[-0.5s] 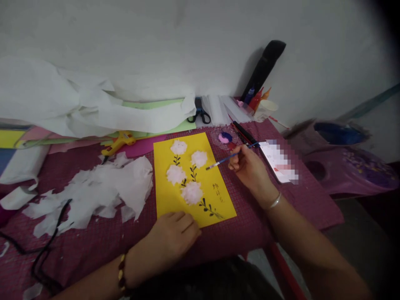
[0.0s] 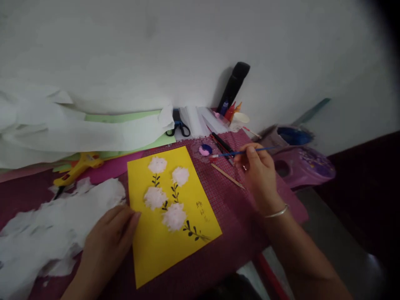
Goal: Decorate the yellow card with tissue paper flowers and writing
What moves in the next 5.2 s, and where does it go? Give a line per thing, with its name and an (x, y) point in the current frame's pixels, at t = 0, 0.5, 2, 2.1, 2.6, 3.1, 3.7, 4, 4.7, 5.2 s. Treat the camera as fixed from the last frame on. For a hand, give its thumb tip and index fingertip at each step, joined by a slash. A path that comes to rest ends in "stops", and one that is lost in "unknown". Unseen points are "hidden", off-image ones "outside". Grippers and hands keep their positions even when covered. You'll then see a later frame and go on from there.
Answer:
blue paintbrush: (239, 152) (226, 145) (206, 161) (205, 159) (207, 162) (206, 168) (228, 151) (228, 149) (210, 162) (205, 163)
right hand: (245, 147)/(240, 152) (227, 142)/(223, 145) (213, 155)/(211, 158) (213, 155)/(209, 158) (213, 155)/(212, 159) (208, 163)/(208, 166) (231, 150)/(227, 152) (230, 147)/(226, 148) (216, 158)/(213, 161) (208, 160)/(206, 163)

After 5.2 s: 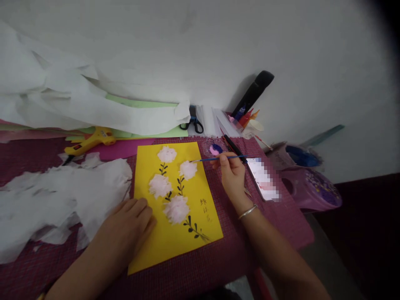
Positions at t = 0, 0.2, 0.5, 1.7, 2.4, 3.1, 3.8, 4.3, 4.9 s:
blue paintbrush: (217, 158) (237, 150) (240, 150) (213, 158) (239, 148) (220, 162) (206, 172) (216, 172) (217, 172)
right hand: (222, 156)/(219, 159) (236, 149)/(232, 151) (244, 147)/(240, 148) (215, 155)/(213, 158) (246, 144)/(243, 146) (226, 159)/(222, 161) (209, 173)/(203, 173) (216, 171)/(210, 172) (218, 171)/(212, 172)

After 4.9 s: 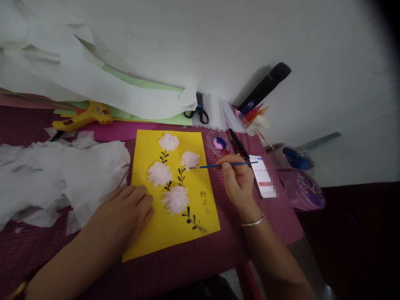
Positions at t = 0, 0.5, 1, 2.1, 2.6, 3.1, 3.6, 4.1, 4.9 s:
blue paintbrush: (223, 165) (253, 148) (245, 147) (228, 162) (226, 162) (234, 159) (204, 178) (251, 147) (248, 148)
right hand: (224, 164)/(218, 165) (258, 147)/(250, 147) (247, 146)/(242, 145) (231, 159)/(224, 161) (230, 160)/(222, 161) (233, 158)/(226, 158) (207, 178)/(197, 180) (261, 147)/(253, 148) (251, 147)/(244, 148)

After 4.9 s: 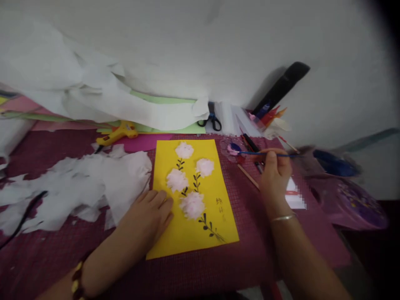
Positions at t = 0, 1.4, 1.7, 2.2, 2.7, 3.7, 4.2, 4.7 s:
blue paintbrush: (264, 153) (199, 175) (213, 170) (214, 170) (219, 169) (215, 175) (254, 156) (265, 151)
right hand: (266, 152)/(260, 154) (205, 176)/(197, 174) (221, 168)/(211, 167) (219, 168)/(210, 168) (224, 167)/(214, 168) (218, 172)/(209, 174) (261, 153)/(251, 155) (268, 148)/(260, 149)

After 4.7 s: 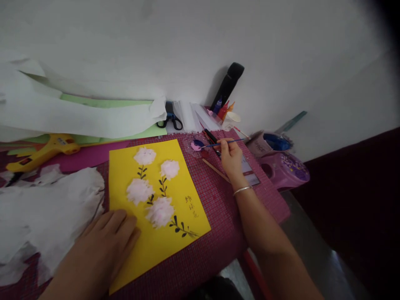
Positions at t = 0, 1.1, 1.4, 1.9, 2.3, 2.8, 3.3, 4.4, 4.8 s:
blue paintbrush: (221, 143) (173, 182) (171, 185) (173, 181) (162, 191) (209, 146) (217, 144) (161, 151) (154, 145)
right hand: (222, 141)/(217, 143) (177, 182)/(167, 183) (175, 183)/(166, 185) (177, 180)/(167, 183) (166, 192)/(152, 194) (211, 148)/(204, 148) (218, 140)/(214, 142) (161, 149)/(157, 152) (152, 145)/(150, 150)

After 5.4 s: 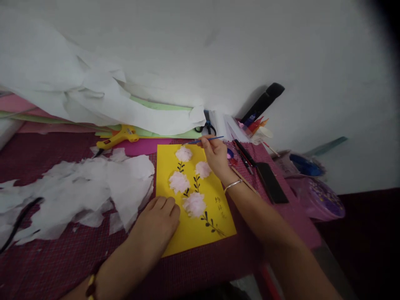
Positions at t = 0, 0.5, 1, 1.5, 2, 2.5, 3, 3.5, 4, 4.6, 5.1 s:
blue paintbrush: (203, 140) (242, 136) (246, 149) (215, 135) (206, 135) (216, 139) (211, 144) (253, 143) (252, 148) (225, 179) (223, 190)
left hand: (173, 213)/(174, 215) (173, 214)/(174, 214) (175, 214)/(174, 215) (173, 213)/(174, 213) (173, 213)/(174, 214) (173, 214)/(173, 215) (173, 214)/(173, 216) (175, 214)/(174, 215) (177, 215)/(174, 217) (195, 244)/(183, 247) (192, 234)/(182, 239)
right hand: (202, 139)/(198, 144) (242, 133)/(236, 136) (250, 147)/(246, 152) (214, 133)/(210, 137) (203, 132)/(200, 136) (218, 133)/(212, 138) (212, 139)/(207, 143) (253, 140)/(246, 143) (253, 145)/(247, 148) (231, 172)/(222, 178) (227, 187)/(217, 193)

